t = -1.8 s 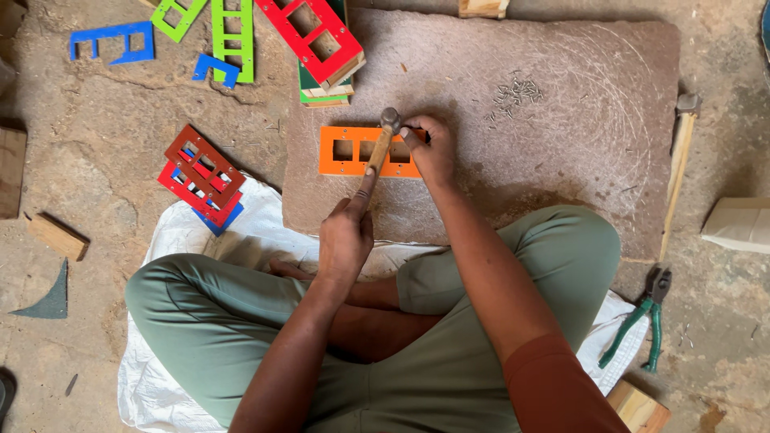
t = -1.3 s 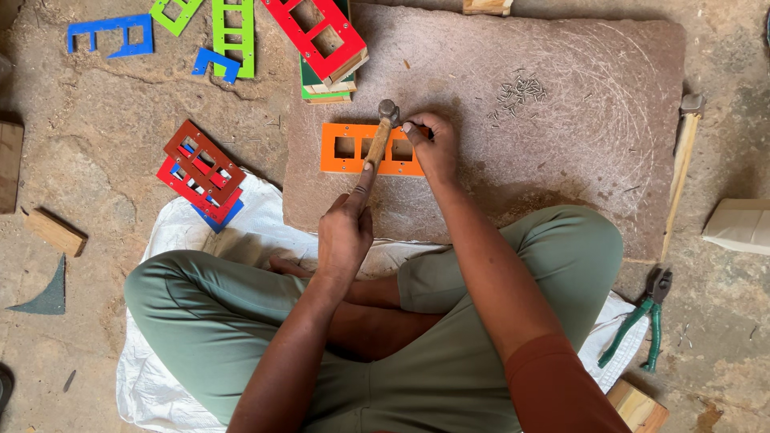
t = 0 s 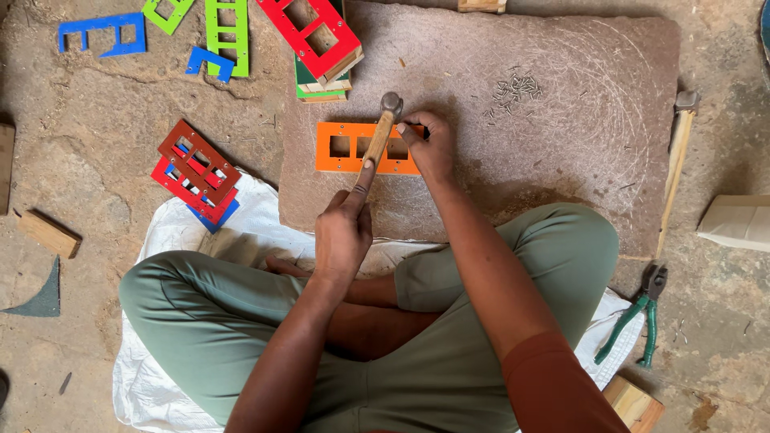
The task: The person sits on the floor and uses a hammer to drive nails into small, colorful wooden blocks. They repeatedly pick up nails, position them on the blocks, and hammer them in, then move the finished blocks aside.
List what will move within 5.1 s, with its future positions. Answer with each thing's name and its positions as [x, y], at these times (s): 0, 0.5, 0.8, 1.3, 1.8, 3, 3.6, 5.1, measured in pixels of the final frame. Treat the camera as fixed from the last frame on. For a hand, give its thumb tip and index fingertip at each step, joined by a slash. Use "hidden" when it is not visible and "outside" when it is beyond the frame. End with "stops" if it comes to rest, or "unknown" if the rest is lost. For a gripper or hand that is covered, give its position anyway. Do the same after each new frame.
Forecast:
wooden-handled hammer: [374, 150] [369, 150] [374, 157] [370, 152] [371, 145] [365, 145] [328, 223] [364, 117]
left hand: [360, 208]/[368, 162] [357, 206]/[364, 162] [360, 208]/[369, 164] [359, 208]/[365, 163] [357, 206]/[365, 161] [351, 207]/[358, 161] [322, 281]/[321, 234] [345, 197]/[347, 154]
right hand: [399, 127]/[403, 124] [399, 126]/[404, 123] [398, 129]/[403, 125] [401, 126]/[406, 123] [401, 125]/[406, 122] [400, 126]/[406, 123] [397, 178]/[409, 117] [401, 176]/[409, 119]

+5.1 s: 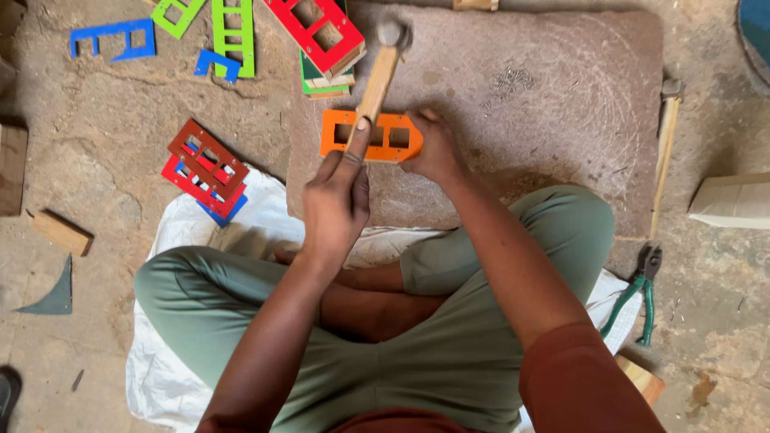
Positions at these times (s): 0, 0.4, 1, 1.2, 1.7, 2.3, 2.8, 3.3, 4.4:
wooden-handled hammer: [371, 101] [359, 123] [349, 100] [351, 112] [350, 120] [364, 186] [353, 209] [365, 126] [299, 216]
left hand: [352, 178]/[355, 135] [352, 172]/[359, 120] [338, 177]/[340, 128] [346, 180]/[341, 132] [342, 174]/[347, 126] [351, 241]/[353, 196] [344, 256]/[346, 212] [355, 190]/[354, 148] [307, 264]/[290, 221]
right hand: [402, 167]/[409, 113] [402, 165]/[409, 110] [400, 162]/[409, 107] [399, 163]/[435, 86] [399, 157]/[445, 80] [460, 170]/[449, 146] [415, 163]/[440, 110] [407, 147]/[426, 102] [400, 158]/[420, 103]

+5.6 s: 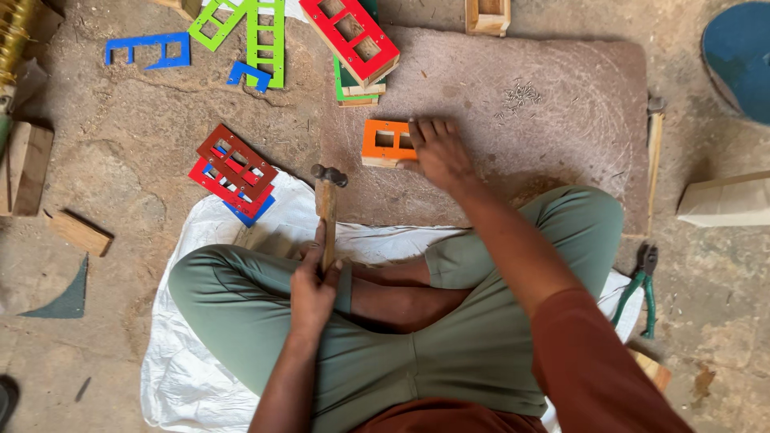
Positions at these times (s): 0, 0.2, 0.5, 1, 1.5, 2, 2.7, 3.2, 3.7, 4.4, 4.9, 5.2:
wooden-handled hammer: [326, 219] [337, 215] [356, 184] [363, 150] [387, 169] [411, 170] [438, 141] [410, 162] [369, 223] [360, 226] [358, 233] [360, 233]
orange-topped wooden block: [407, 142] [412, 145] [410, 135] [413, 139] [426, 140] [415, 137] [408, 127] [405, 140] [418, 157] stops
left hand: [338, 265]/[322, 227] [348, 261]/[331, 224] [360, 237]/[348, 191] [362, 204]/[358, 160] [382, 219]/[381, 178] [410, 221]/[403, 176] [422, 194]/[434, 149] [405, 217]/[404, 171] [375, 266]/[361, 227] [372, 250]/[349, 219] [371, 253]/[348, 220] [368, 259]/[348, 223]
right hand: [400, 168]/[414, 123] [412, 137]/[422, 130] [417, 107]/[439, 124] [423, 109]/[444, 132] [450, 91]/[446, 96] [441, 91]/[447, 104] [471, 113]/[476, 81] [454, 127]/[457, 108] [496, 126]/[497, 109] [526, 106]/[528, 101] [524, 119]/[525, 110] [523, 119]/[528, 114]

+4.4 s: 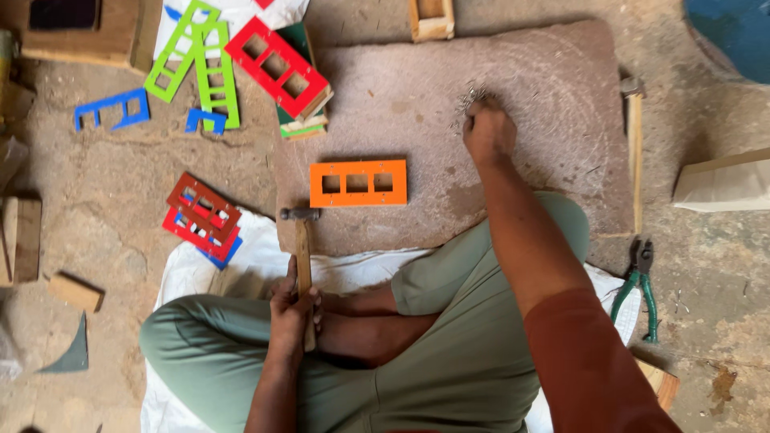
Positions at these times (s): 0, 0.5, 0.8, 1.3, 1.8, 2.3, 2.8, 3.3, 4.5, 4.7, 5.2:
wooden-handled hammer: [303, 267] [301, 275] [302, 275] [302, 273] [300, 273] [301, 274] [297, 273] [295, 269] [308, 255] [323, 243] [333, 235]
orange-topped wooden block: [359, 183] [359, 183] [359, 183] [359, 183] [359, 183] [358, 193] [329, 196] [327, 193] stops
left hand: [316, 291]/[294, 260] [314, 295]/[292, 262] [312, 301]/[292, 265] [314, 298]/[292, 263] [311, 298]/[290, 264] [311, 299]/[293, 266] [309, 296]/[290, 262] [305, 293]/[287, 260] [317, 299]/[299, 259] [325, 295]/[316, 254] [328, 287]/[327, 248]
right hand: [470, 121]/[471, 116] [471, 133]/[471, 125] [470, 134]/[475, 128] [465, 130]/[473, 127] [451, 128]/[459, 127] [408, 197]/[406, 192] [363, 205]/[359, 200] [360, 206]/[357, 201] [364, 205]/[366, 204] stops

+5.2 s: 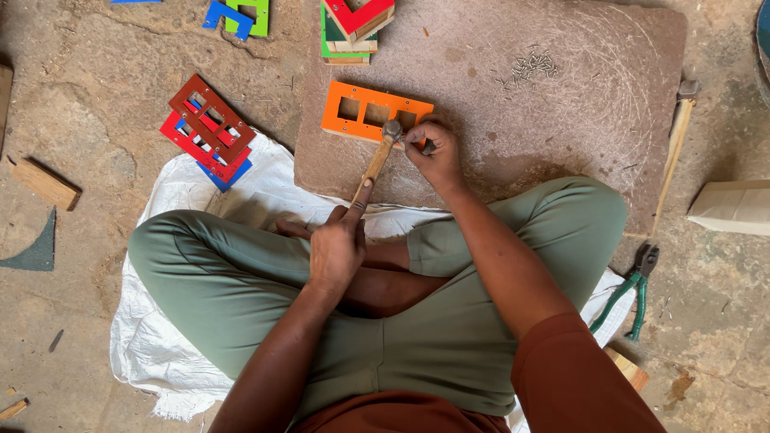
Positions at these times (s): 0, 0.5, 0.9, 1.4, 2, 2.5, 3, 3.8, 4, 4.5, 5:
wooden-handled hammer: [374, 168] [369, 169] [371, 169] [376, 166] [367, 164] [367, 163] [366, 167] [366, 175] [369, 165] [373, 156] [359, 192]
left hand: [359, 223]/[368, 181] [357, 224]/[363, 181] [357, 225]/[365, 182] [358, 222]/[369, 181] [352, 223]/[361, 178] [351, 219]/[359, 177] [352, 224]/[359, 180] [353, 230]/[359, 185] [354, 224]/[361, 179] [362, 217]/[366, 173] [348, 244]/[344, 195]
right hand: [406, 145]/[411, 141] [407, 144]/[411, 140] [406, 145]/[410, 141] [406, 146]/[410, 142] [407, 146]/[410, 142] [407, 147]/[409, 143] [406, 147]/[410, 144] [401, 158]/[420, 103] [409, 157]/[417, 106] [411, 150]/[418, 100] [408, 148]/[428, 99]

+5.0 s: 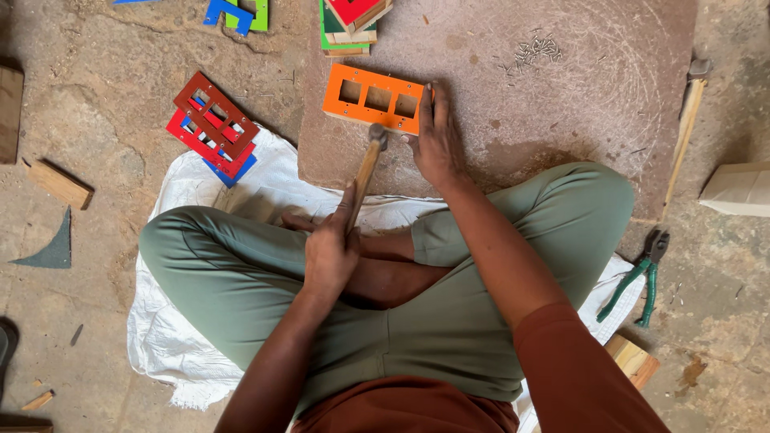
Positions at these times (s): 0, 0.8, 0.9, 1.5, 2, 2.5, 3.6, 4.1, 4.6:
wooden-handled hammer: [362, 180] [379, 151] [367, 141] [389, 131] [381, 147] [311, 200] [315, 98] [304, 87] [317, 113]
orange-topped wooden block: [377, 100] [376, 95] [374, 87] [374, 90] [373, 91] [388, 87] [377, 92] [380, 89] [379, 83]
left hand: [352, 232]/[346, 183] [370, 206]/[371, 158] [363, 200]/[362, 148] [378, 196]/[385, 149] [371, 206]/[375, 159] [317, 253]/[298, 208] [313, 166]/[307, 117] [307, 154]/[301, 103] [315, 178]/[311, 131]
right hand: [412, 135]/[431, 83] [413, 132]/[432, 79] [414, 131]/[432, 77] [414, 129]/[435, 75] [408, 130]/[429, 77] [432, 95]/[439, 83] [379, 116]/[396, 79] [382, 116]/[400, 76] [385, 107]/[400, 75]

